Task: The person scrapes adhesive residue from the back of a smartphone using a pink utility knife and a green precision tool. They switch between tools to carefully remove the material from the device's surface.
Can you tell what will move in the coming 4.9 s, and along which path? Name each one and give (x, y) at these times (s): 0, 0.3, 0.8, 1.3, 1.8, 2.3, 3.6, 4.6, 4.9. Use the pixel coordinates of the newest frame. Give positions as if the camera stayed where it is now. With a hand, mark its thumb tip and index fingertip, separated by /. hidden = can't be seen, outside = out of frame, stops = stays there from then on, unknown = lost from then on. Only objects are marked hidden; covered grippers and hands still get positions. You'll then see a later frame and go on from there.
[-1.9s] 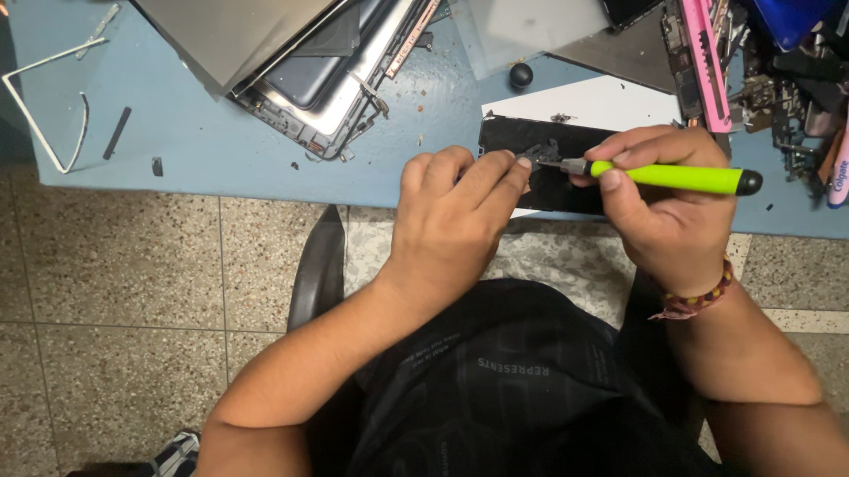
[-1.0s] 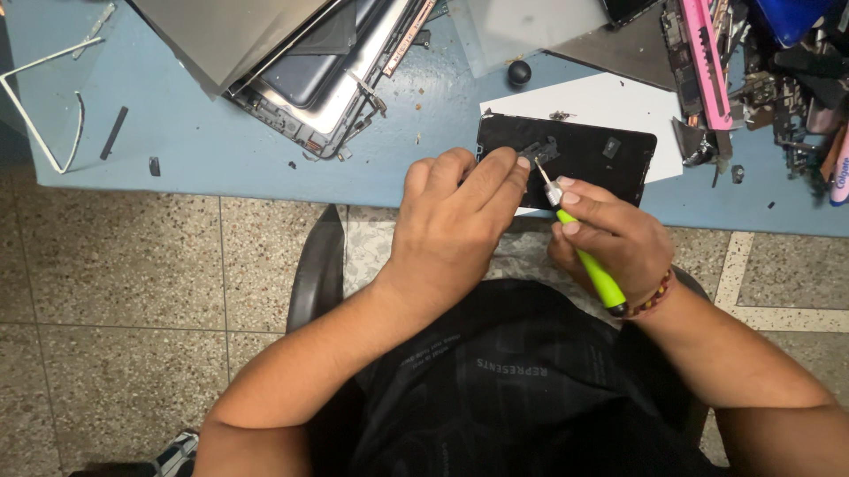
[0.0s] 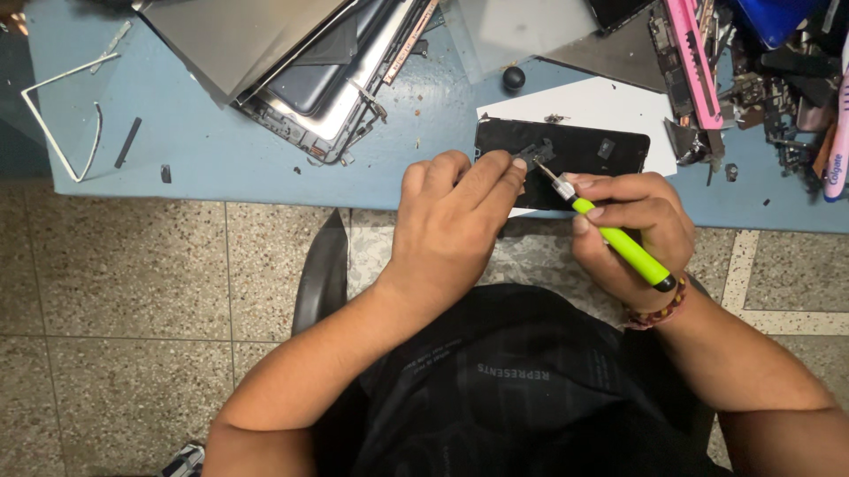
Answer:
green precision knife: (606, 229) (603, 226) (600, 216) (582, 182) (570, 185) (600, 187) (567, 193) (632, 161) (634, 142)
right hand: (573, 214)/(599, 212) (570, 212)/(595, 210) (572, 194)/(577, 181) (547, 172)/(539, 148) (543, 184)/(538, 162) (560, 172)/(564, 155) (539, 182)/(538, 164) (609, 128)/(630, 128) (602, 111)/(621, 111)

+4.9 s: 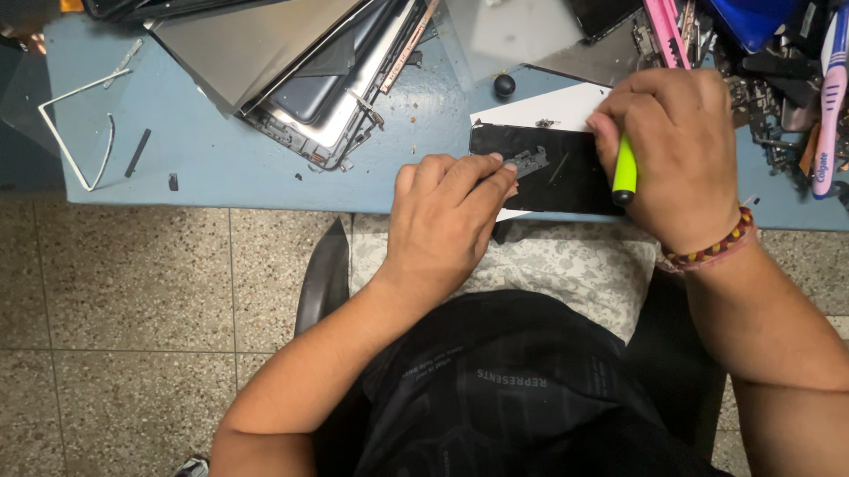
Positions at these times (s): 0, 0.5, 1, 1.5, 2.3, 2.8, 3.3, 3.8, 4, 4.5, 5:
green precision knife: (626, 146) (682, 147) (619, 208) (622, 188) (606, 158) (617, 153) (622, 148) (628, 191) (683, 177) (681, 177) (637, 175)
left hand: (510, 194)/(511, 169) (509, 194)/(512, 167) (508, 193)/(513, 167) (510, 196)/(514, 170) (512, 196)/(516, 171) (511, 195)/(513, 169) (510, 193)/(514, 168) (510, 194)/(514, 168) (510, 192)/(514, 169) (512, 180)/(515, 152) (526, 197)/(520, 168)
right hand: (594, 116)/(612, 116) (645, 127)/(653, 115) (576, 197)/(596, 192) (585, 207)/(583, 185) (566, 188)/(573, 160) (551, 161)/(595, 157) (563, 142)/(598, 153) (574, 201)/(602, 178) (619, 183)/(662, 153) (629, 173)/(674, 159) (592, 185)/(638, 153)

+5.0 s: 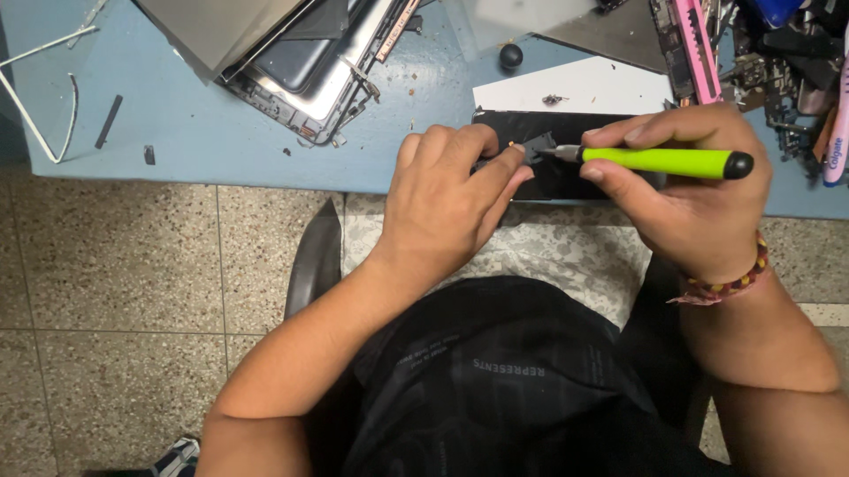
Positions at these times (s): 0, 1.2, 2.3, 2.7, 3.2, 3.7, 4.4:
green precision knife: (643, 159) (607, 207) (656, 165) (549, 273) hidden hidden (670, 200)
right hand: (596, 169)/(645, 135) (598, 209)/(595, 209) (620, 169)/(644, 154) (542, 274)/(508, 263) (639, 132)/(641, 119) (622, 226)/(623, 226) (620, 202)/(631, 187)

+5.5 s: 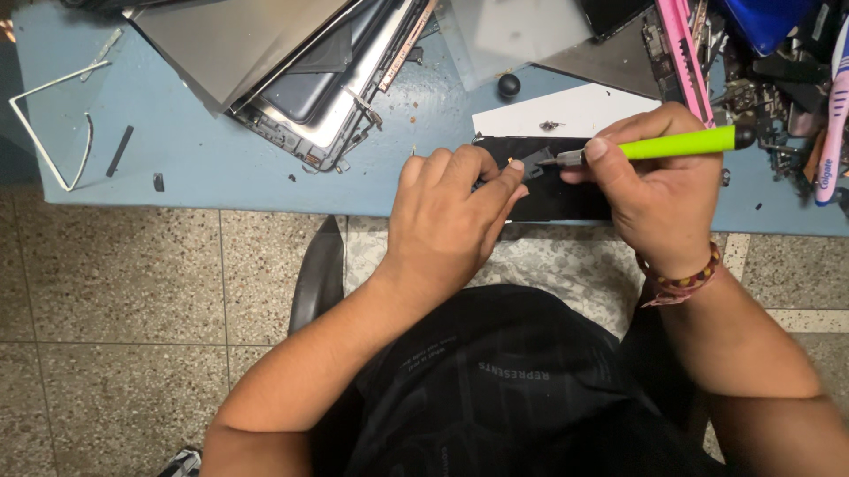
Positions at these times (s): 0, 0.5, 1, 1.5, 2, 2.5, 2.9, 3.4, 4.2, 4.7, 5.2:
green precision knife: (645, 148) (638, 180) (632, 192) (609, 221) (599, 224) (645, 169) (639, 170) (623, 175) (617, 201) (609, 221) (606, 206)
left hand: (520, 193)/(521, 168) (519, 192)/(521, 167) (519, 192)/(521, 169) (521, 193)/(522, 168) (520, 194)/(522, 162) (522, 191)/(524, 166) (523, 191)/(522, 168) (522, 196)/(523, 163) (514, 192)/(515, 154) (514, 188)/(522, 162) (514, 180)/(521, 149)
right hand: (599, 141)/(618, 140) (585, 166)/(609, 162) (574, 184)/(601, 180) (557, 217)/(573, 205) (562, 219)/(563, 210) (588, 176)/(597, 165) (582, 180)/(592, 169) (580, 195)/(576, 182) (594, 209)/(613, 188) (590, 227)/(612, 225) (577, 213)/(615, 192)

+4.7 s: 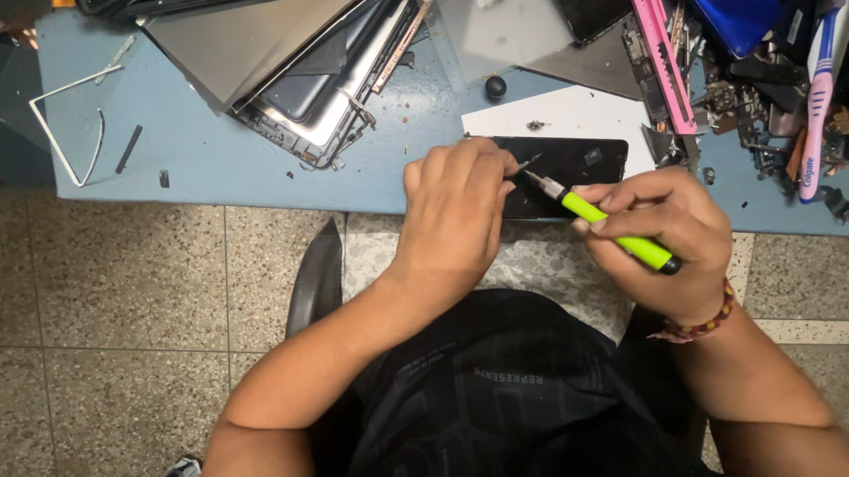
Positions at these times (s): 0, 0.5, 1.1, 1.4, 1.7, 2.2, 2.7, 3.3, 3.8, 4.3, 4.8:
green precision knife: (601, 221) (598, 206) (596, 202) (592, 205) (590, 206) (594, 200) (583, 201) (586, 198) (584, 193) (584, 186) (588, 203)
small dark flat phone component: (520, 167) (516, 153) (515, 150) (515, 150) (515, 150) (515, 151) (513, 149) (511, 148) (511, 148) (514, 143) (515, 152)
left hand: (507, 189)/(514, 163) (507, 181)/(513, 151) (502, 181)/(513, 157) (496, 180)/(513, 157) (497, 179)/(513, 158) (495, 180)/(511, 159) (495, 180)/(510, 155) (496, 180)/(508, 154) (494, 182)/(511, 154) (501, 173)/(509, 144) (504, 176)/(509, 154)
right hand: (583, 227)/(603, 224) (570, 214)/(606, 193) (598, 202)/(588, 189) (572, 214)/(575, 180) (570, 208)/(564, 177) (596, 193)/(567, 196) (563, 210)/(559, 169) (565, 203)/(557, 172) (561, 196)/(555, 165) (562, 191)/(555, 157) (571, 211)/(568, 169)

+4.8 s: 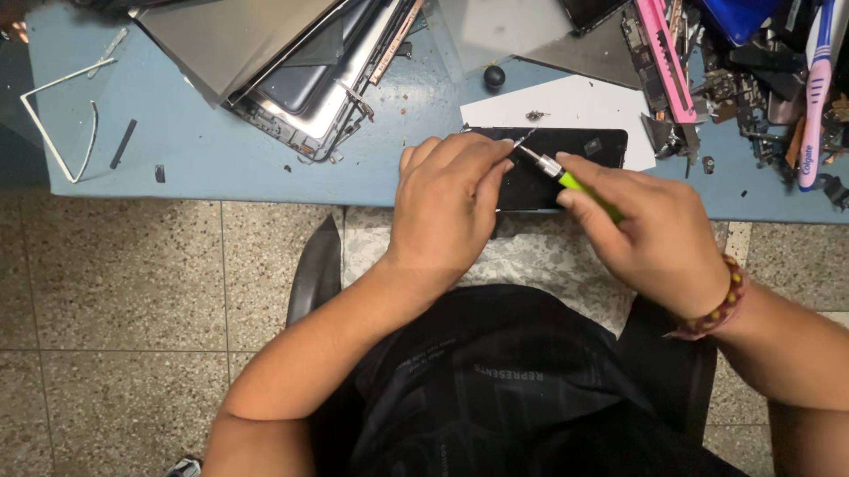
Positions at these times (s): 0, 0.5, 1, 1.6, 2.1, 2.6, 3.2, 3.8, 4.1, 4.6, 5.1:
green precision knife: (588, 195) (620, 195) (633, 190) (620, 195) (615, 173) (598, 164) (590, 162) (597, 180) (599, 183) (605, 188) (595, 198)
left hand: (503, 169)/(508, 146) (507, 157)/(497, 131) (508, 187)/(520, 163) (516, 192)/(508, 149) (516, 188)/(511, 152) (520, 186)/(514, 143) (517, 185)/(518, 148) stops
right hand: (570, 203)/(567, 161) (600, 202)/(606, 163) (618, 199)/(629, 171) (604, 204)/(609, 182) (595, 194)/(604, 171) (594, 190)/(587, 170) (575, 172)/(610, 165) (599, 203)/(573, 178) (601, 208)/(578, 184) (591, 204)/(591, 191) (581, 208)/(583, 194)

